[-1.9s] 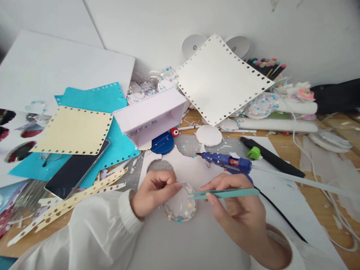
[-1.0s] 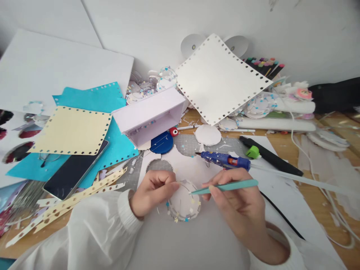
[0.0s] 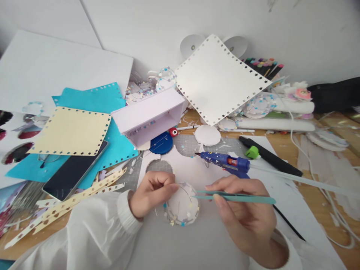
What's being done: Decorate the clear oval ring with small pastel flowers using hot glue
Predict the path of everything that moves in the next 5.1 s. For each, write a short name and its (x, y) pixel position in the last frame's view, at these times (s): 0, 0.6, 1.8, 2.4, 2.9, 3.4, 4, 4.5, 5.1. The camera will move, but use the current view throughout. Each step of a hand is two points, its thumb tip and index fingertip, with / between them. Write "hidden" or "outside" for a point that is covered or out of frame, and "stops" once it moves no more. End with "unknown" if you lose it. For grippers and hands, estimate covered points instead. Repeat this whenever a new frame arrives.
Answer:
teal tweezers: (235, 198) (231, 199) (224, 201) (237, 235) (243, 239) (248, 228) (236, 199) (227, 190) (228, 190)
right hand: (218, 195)/(229, 194) (213, 199)/(222, 196) (208, 200)/(215, 197) (212, 215)/(216, 231) (215, 215)/(220, 237) (231, 210)/(245, 238) (217, 196)/(225, 194) (217, 192)/(225, 189) (217, 192)/(225, 189)

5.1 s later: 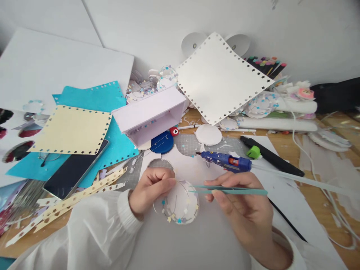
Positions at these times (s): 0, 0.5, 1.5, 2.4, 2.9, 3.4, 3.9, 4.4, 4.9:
clear ring with pastel flowers: (180, 202) (178, 204) (181, 203) (186, 206) (180, 199) (185, 197) (190, 205) (177, 197) (177, 197)
teal tweezers: (229, 191) (226, 192) (263, 218) (218, 187) (232, 205) (230, 191) (233, 191) (225, 197) (221, 192)
left hand: (177, 179)/(158, 195) (179, 180)/(158, 196) (182, 186)/(160, 199) (175, 186)/(159, 203) (179, 183)/(160, 200) (178, 181)/(159, 199) (179, 181)/(159, 198) (178, 180)/(160, 194) (175, 185)/(187, 173)
right hand: (218, 192)/(226, 189) (215, 195)/(222, 190) (226, 206)/(239, 210) (215, 185)/(219, 185) (216, 206)/(223, 203) (219, 193)/(228, 192) (227, 191)/(234, 190) (212, 193)/(227, 206) (212, 189)/(224, 198)

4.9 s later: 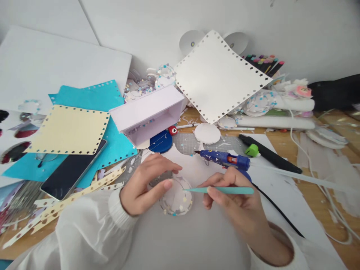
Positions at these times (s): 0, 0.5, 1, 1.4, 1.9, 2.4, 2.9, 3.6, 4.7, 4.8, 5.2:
clear ring with pastel flowers: (175, 196) (174, 199) (175, 207) (174, 207) (175, 207) (178, 206) stops
teal tweezers: (219, 191) (219, 197) (225, 203) (242, 203) (230, 259) (237, 222) (233, 210) (225, 213) (219, 209) stops
left hand: (174, 184)/(185, 172) (184, 199)/(188, 184) (185, 208)/(190, 191) (182, 207)/(187, 191) (177, 207)/(187, 194) (188, 226)/(194, 192) (183, 201)/(192, 193) (185, 200)/(188, 199) (181, 198)/(186, 193) (180, 198)/(185, 195) (180, 198)/(182, 193)
right hand: (210, 187)/(223, 196) (208, 194)/(222, 204) (212, 196)/(227, 209) (230, 190)/(242, 209) (203, 238)/(176, 220) (256, 225)/(235, 212) (234, 193)/(218, 202) (217, 209)/(209, 211) (212, 206)/(205, 207) (211, 206)/(204, 207) (208, 207)/(203, 206)

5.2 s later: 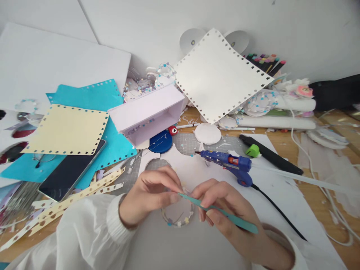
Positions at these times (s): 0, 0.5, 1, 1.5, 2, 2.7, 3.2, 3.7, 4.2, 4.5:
clear ring with pastel flowers: (177, 207) (177, 207) (177, 207) (177, 207) (177, 207) (177, 207) (177, 207) (183, 208) stops
teal tweezers: (219, 212) (218, 204) (207, 196) (208, 214) (224, 233) (253, 191) (247, 201) (218, 192) (243, 209) (236, 210)
left hand: (180, 200)/(183, 195) (183, 198)/(185, 195) (184, 200)/(189, 198) (185, 225)/(187, 226) (183, 204)/(188, 203) (158, 158)/(157, 176) (184, 207)/(184, 171) (196, 248)/(192, 196) (182, 186)/(189, 184) (188, 195)/(192, 194)
right hand: (209, 209)/(204, 209) (211, 190)/(206, 199) (207, 180)/(204, 193) (213, 197)/(209, 211) (237, 235)/(225, 247) (228, 184)/(225, 180) (216, 186)/(219, 186) (203, 186)/(202, 193) (213, 197)/(214, 202) (210, 202)/(212, 206)

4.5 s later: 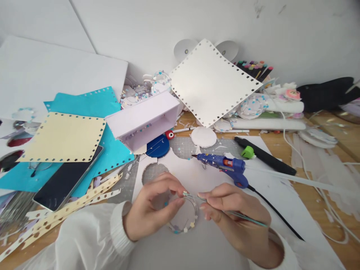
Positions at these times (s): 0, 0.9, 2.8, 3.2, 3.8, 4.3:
teal tweezers: (231, 211) (229, 203) (162, 215) (164, 219) stops
blue hot glue gun: (222, 163) (222, 163) (233, 179) (232, 181) (231, 181) (228, 160)
small cream flower: (185, 194) (186, 194) (178, 178) (181, 184) (181, 185) (178, 181)
left hand: (184, 199)/(189, 197) (184, 196)/(190, 197) (176, 186)/(170, 208) (180, 193)/(172, 213) (180, 194)/(171, 215) (177, 188)/(172, 212)
right hand: (206, 205)/(208, 209) (212, 199)/(216, 205) (224, 182)/(228, 182) (219, 183)/(226, 180) (219, 182)/(225, 179) (223, 166)/(230, 169)

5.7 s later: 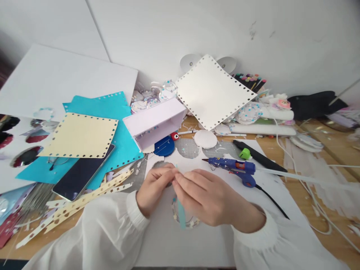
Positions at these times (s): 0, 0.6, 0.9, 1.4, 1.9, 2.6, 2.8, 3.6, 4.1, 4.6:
clear ring with pastel flowers: (187, 209) (188, 208) (184, 202) (184, 200) stops
teal tweezers: (181, 204) (249, 178) (231, 184) (226, 187) (226, 190) (229, 187) (226, 185) (219, 184) (229, 180) (252, 188)
small cream flower: hidden (206, 180) (197, 193) (193, 194) (192, 194) (194, 191) (194, 191) (192, 195) (193, 196) (195, 197)
left hand: (179, 169)/(173, 188) (190, 187)/(184, 203) (186, 178)/(174, 194) (186, 179)/(174, 194) (187, 179)/(174, 194) (187, 179)/(174, 194) (188, 179)/(174, 194) (189, 180)/(174, 196) (188, 182)/(174, 196) (182, 186)/(193, 176)
right hand: (182, 191)/(177, 188) (228, 176)/(233, 177) (215, 188)/(217, 188) (210, 192)/(212, 192) (210, 195)/(210, 193) (210, 194)/(210, 190) (210, 192)/(211, 190) (208, 190)/(207, 188) (213, 185)/(214, 183) (236, 183)/(234, 197)

